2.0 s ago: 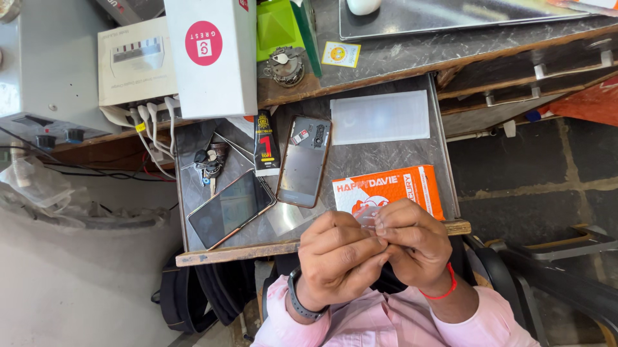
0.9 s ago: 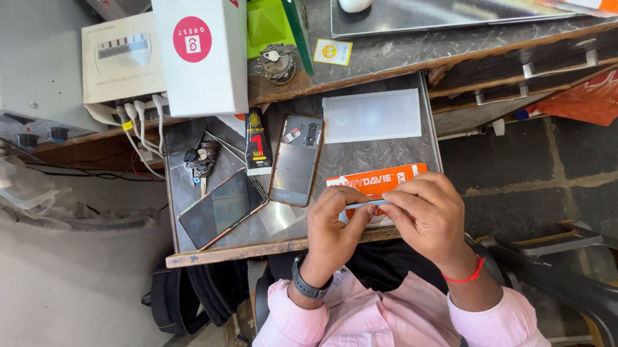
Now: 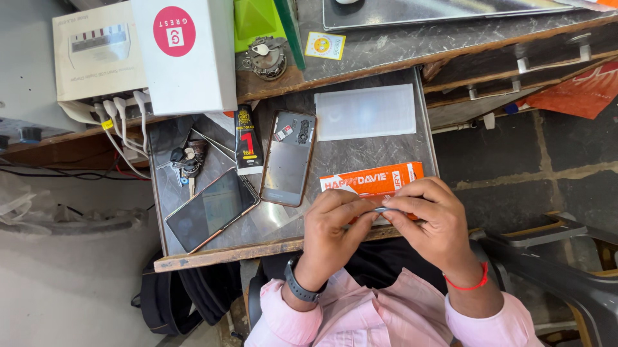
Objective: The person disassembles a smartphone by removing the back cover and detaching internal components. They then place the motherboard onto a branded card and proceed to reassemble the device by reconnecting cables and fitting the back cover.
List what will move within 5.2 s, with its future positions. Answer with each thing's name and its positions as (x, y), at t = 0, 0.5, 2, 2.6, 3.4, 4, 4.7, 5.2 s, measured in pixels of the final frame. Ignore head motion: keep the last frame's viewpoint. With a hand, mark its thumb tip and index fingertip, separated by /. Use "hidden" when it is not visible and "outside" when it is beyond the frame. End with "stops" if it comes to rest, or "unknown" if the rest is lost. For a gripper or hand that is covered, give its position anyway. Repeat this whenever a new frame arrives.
light blue smartphone with printed screen film and no back cover: (379, 208) (361, 205) (392, 206) (402, 208) (373, 210) (393, 236) (387, 242) (383, 244)
left hand: (374, 216)/(374, 200) (343, 214)/(344, 196) (372, 215)/(380, 200) (390, 217)/(396, 202) (407, 216)/(414, 204) (380, 242)/(375, 228) (374, 243)/(368, 234) (374, 246)/(365, 238)
right hand: (386, 213)/(388, 201) (388, 209)/(389, 197) (423, 208)/(420, 196) (418, 214)/(416, 200) (426, 215)/(429, 196) (391, 242)/(395, 226) (378, 242)/(381, 234) (379, 244)/(390, 238)

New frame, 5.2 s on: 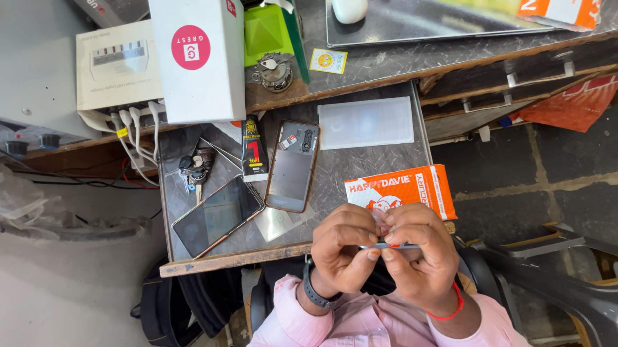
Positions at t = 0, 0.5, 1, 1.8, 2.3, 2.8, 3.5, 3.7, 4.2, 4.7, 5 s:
light blue smartphone with printed screen film and no back cover: (386, 244) (390, 240) (388, 247) (398, 248) (415, 231) (428, 230) (443, 208) (489, 206) (445, 197) (392, 186) (389, 194)
orange and white branded card packet: (400, 194) (400, 194) (400, 194) (400, 194) (400, 194) (400, 194) (400, 194) (408, 221) (386, 183) (381, 210) (389, 213)
left hand: (377, 246)/(369, 239) (377, 242)/(374, 230) (387, 248)/(380, 239) (379, 254)/(365, 242) (392, 237)/(389, 221) (411, 235)/(398, 226) (397, 218)/(400, 205) (375, 212)/(362, 177) (357, 201)/(351, 184) (382, 223)/(376, 200) (379, 226)/(375, 203)
right hand: (382, 245)/(392, 239) (384, 243)/(394, 234) (389, 248)/(395, 242) (392, 253)/(405, 235) (437, 245)/(436, 229) (446, 241)/(447, 226) (454, 224)/(427, 166) (546, 219)/(479, 165) (465, 191)/(447, 162) (393, 191)/(402, 154) (406, 190)/(406, 155)

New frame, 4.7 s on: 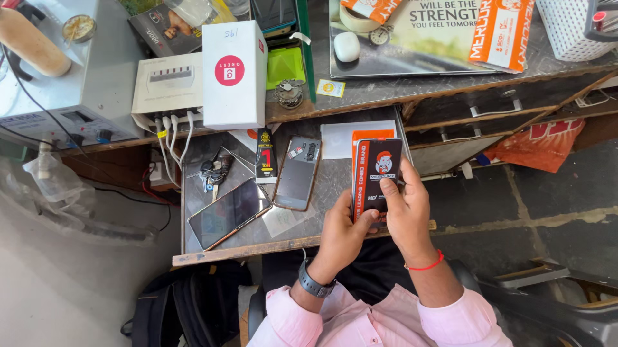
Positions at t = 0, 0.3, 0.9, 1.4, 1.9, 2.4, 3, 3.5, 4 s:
light blue smartphone with printed screen film and no back cover: (381, 178) (379, 185) (385, 211) (386, 218) (379, 217) (377, 221) (390, 235) (396, 238) (392, 234)
orange and white branded card packet: (369, 173) (374, 176) (398, 195) (402, 201) (398, 202) (397, 208) (396, 222) (398, 225) (392, 222)
left hand: (374, 212)/(369, 194) (371, 213)/(369, 195) (370, 232)/(366, 211) (373, 238)/(368, 221) (368, 238)/(351, 198) (364, 245)/(344, 201) (373, 259)/(356, 214) (376, 265)/(364, 220) (373, 261)/(358, 214)
right hand: (382, 179)/(389, 151) (392, 178)/(392, 154) (394, 209)/(443, 168) (395, 217)/(418, 185) (403, 228)/(415, 184) (402, 230)/(411, 189) (412, 243)/(428, 202) (418, 246)/(435, 204) (413, 239)/(430, 197)

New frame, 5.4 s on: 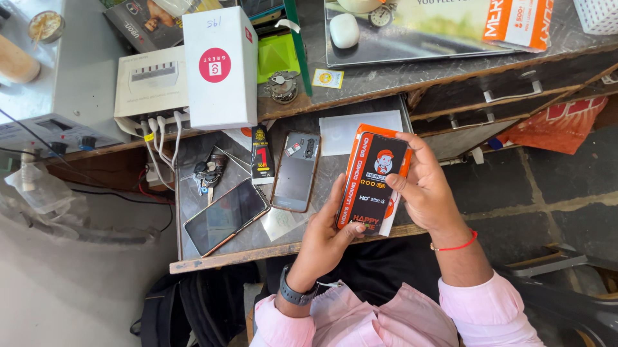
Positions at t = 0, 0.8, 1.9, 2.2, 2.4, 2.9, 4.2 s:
light blue smartphone with printed screen film and no back cover: (377, 184) (356, 182) (348, 173) (347, 178) (351, 178) (356, 183) (347, 178)
orange and white branded card packet: (369, 179) (359, 178) (351, 167) (349, 172) (353, 172) (356, 180) (347, 172)
wooden drawer with metal handle: (471, 120) (486, 126) (502, 155) stops
left hand: (363, 224)/(341, 174) (354, 218)/(349, 189) (345, 210)/(339, 185) (347, 213)/(339, 186) (350, 214)/(343, 182) (353, 218)/(345, 190) (352, 212)/(341, 186)
right hand: (388, 177)/(396, 137) (451, 144)/(468, 121) (525, 168)/(519, 159) (491, 142)/(490, 146) (489, 136)/(486, 130) (476, 118)/(490, 120) (404, 181)/(399, 154)

